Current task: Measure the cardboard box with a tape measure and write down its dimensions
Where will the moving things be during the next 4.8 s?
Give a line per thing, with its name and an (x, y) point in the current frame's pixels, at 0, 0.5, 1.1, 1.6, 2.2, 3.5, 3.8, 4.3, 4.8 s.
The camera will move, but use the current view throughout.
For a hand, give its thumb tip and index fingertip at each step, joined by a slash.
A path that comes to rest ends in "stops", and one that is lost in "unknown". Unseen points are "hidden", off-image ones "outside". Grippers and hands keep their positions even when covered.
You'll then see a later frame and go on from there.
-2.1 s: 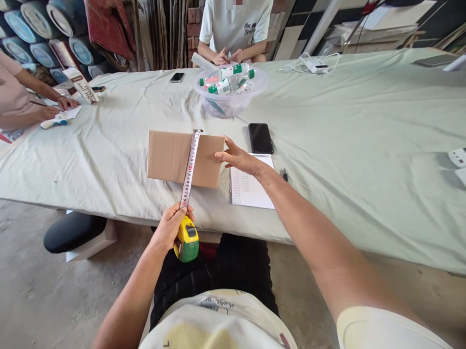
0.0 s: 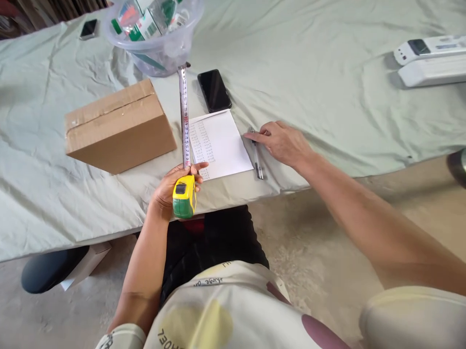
black and silver pen: (256, 155) (303, 146) (247, 166) stops
right hand: (260, 140)/(247, 138) (272, 140)/(268, 135) (216, 166)/(217, 167) (215, 167)/(216, 169) (216, 167)/(218, 169) stops

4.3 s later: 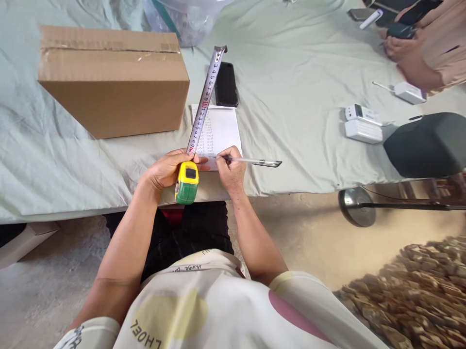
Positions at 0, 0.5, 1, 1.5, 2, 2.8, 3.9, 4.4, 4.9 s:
brown cardboard box: (114, 80) (114, 80) (114, 80) (114, 80) (114, 80) (114, 80) (114, 80) (114, 80) (111, 102)
yellow and green tape measure: (187, 182) (187, 182) (187, 182) (186, 183) (185, 182) (190, 185) (148, 201) (149, 207) (154, 214)
black and silver pen: (249, 161) (248, 160) (249, 160) (258, 162) (276, 169) (265, 146) (250, 149) stops
left hand: (197, 157)/(197, 159) (197, 156)/(197, 160) (197, 156)/(197, 160) (198, 156)/(198, 161) (197, 155)/(198, 161) (204, 156)/(205, 163) (154, 166)/(157, 172) (154, 170)/(158, 179) (156, 179)/(159, 187)
right hand: (220, 157)/(221, 160) (220, 156)/(220, 159) (220, 157)/(221, 160) (225, 151)/(225, 153) (241, 147)/(239, 146) (255, 133)/(243, 124) (256, 124)/(258, 114) unknown

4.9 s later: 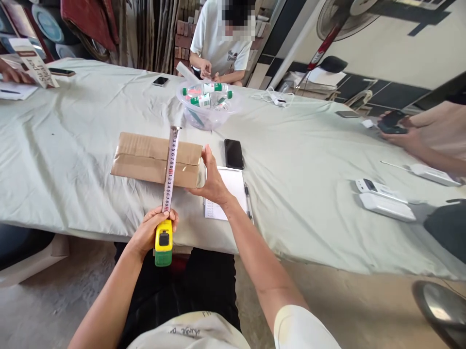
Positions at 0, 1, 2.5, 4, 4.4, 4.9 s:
brown cardboard box: (159, 160) (165, 166) (167, 168) (166, 167) (165, 167) (166, 172)
yellow and green tape measure: (164, 242) (163, 264) (89, 210) (97, 191) (93, 217) (136, 287)
left hand: (172, 213)/(173, 220) (166, 227)/(168, 235) (125, 191)/(120, 178) (127, 180)/(127, 171) (128, 201)/(119, 200) (149, 243)/(151, 250)
right hand: (183, 191)/(207, 144) (186, 194)/(206, 151) (198, 195)/(200, 148) (194, 197)/(197, 149) (194, 185)/(198, 149) (196, 175)/(199, 152)

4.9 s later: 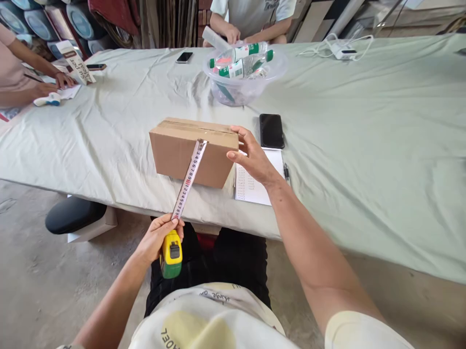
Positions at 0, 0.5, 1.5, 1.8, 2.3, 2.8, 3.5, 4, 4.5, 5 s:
brown cardboard box: (194, 152) (195, 151) (198, 133) (203, 129) stops
yellow and green tape measure: (171, 254) (189, 245) (194, 230) (208, 222) (225, 212) stops
black and silver pen: (287, 174) (287, 174) (287, 174) (287, 174) (287, 174) (354, 202) (289, 191) stops
left hand: (180, 219)/(182, 225) (191, 213)/(193, 220) (198, 200)/(198, 205) (214, 190)/(212, 195) (240, 188)/(244, 187) (238, 189)/(247, 191) (238, 191)/(243, 192) (238, 191)/(243, 192) (244, 195)/(246, 196) (244, 195)/(246, 195)
right hand: (225, 154)/(228, 129) (226, 150)/(230, 129) (225, 149)/(234, 115) (267, 144)/(267, 128) (298, 186)/(287, 185) (303, 194)/(307, 193) (257, 192)/(260, 194) stops

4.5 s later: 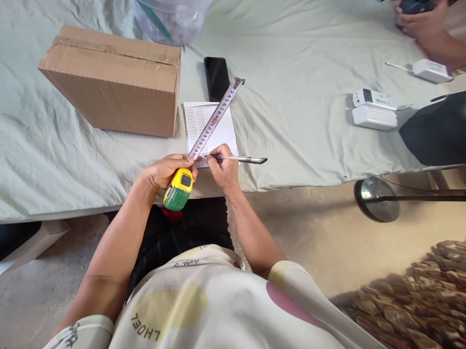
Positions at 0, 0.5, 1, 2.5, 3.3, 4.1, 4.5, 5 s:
black and silver pen: (236, 158) (238, 158) (242, 159) (240, 159) (241, 158) (247, 158) (247, 163) (242, 183)
right hand: (210, 157)/(212, 158) (210, 156)/(213, 159) (213, 156)/(215, 159) (213, 157)/(216, 159) (215, 156)/(216, 159) (217, 155)/(218, 158) (222, 150)/(223, 150) (216, 155)/(212, 154)

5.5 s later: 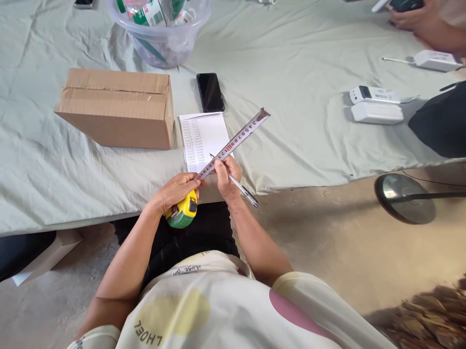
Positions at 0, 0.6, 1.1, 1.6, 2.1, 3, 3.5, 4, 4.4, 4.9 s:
brown cardboard box: (116, 109) (116, 109) (116, 109) (116, 109) (110, 119) (113, 124) (113, 122) (117, 126) (120, 129) (123, 132)
yellow and green tape measure: (182, 210) (183, 213) (172, 214) (170, 217) (146, 254) (152, 241) (150, 238) (63, 250) (35, 210) (33, 187)
black and silver pen: (237, 184) (254, 182) (235, 146) (194, 149) stops
left hand: (203, 182)/(203, 187) (198, 187)/(201, 194) (181, 186)/(185, 191) (174, 187)/(180, 191) (145, 213)/(151, 218) (150, 207)/(154, 209) (147, 205)/(152, 209) (91, 216)/(96, 222) (66, 183)/(79, 169) (60, 165)/(77, 149)
right hand: (216, 160)/(215, 168) (239, 154)/(234, 155) (243, 138)/(230, 132) (160, 144)/(179, 75) (152, 153)/(164, 80) (153, 157)/(156, 87) (153, 155)/(156, 79) unknown

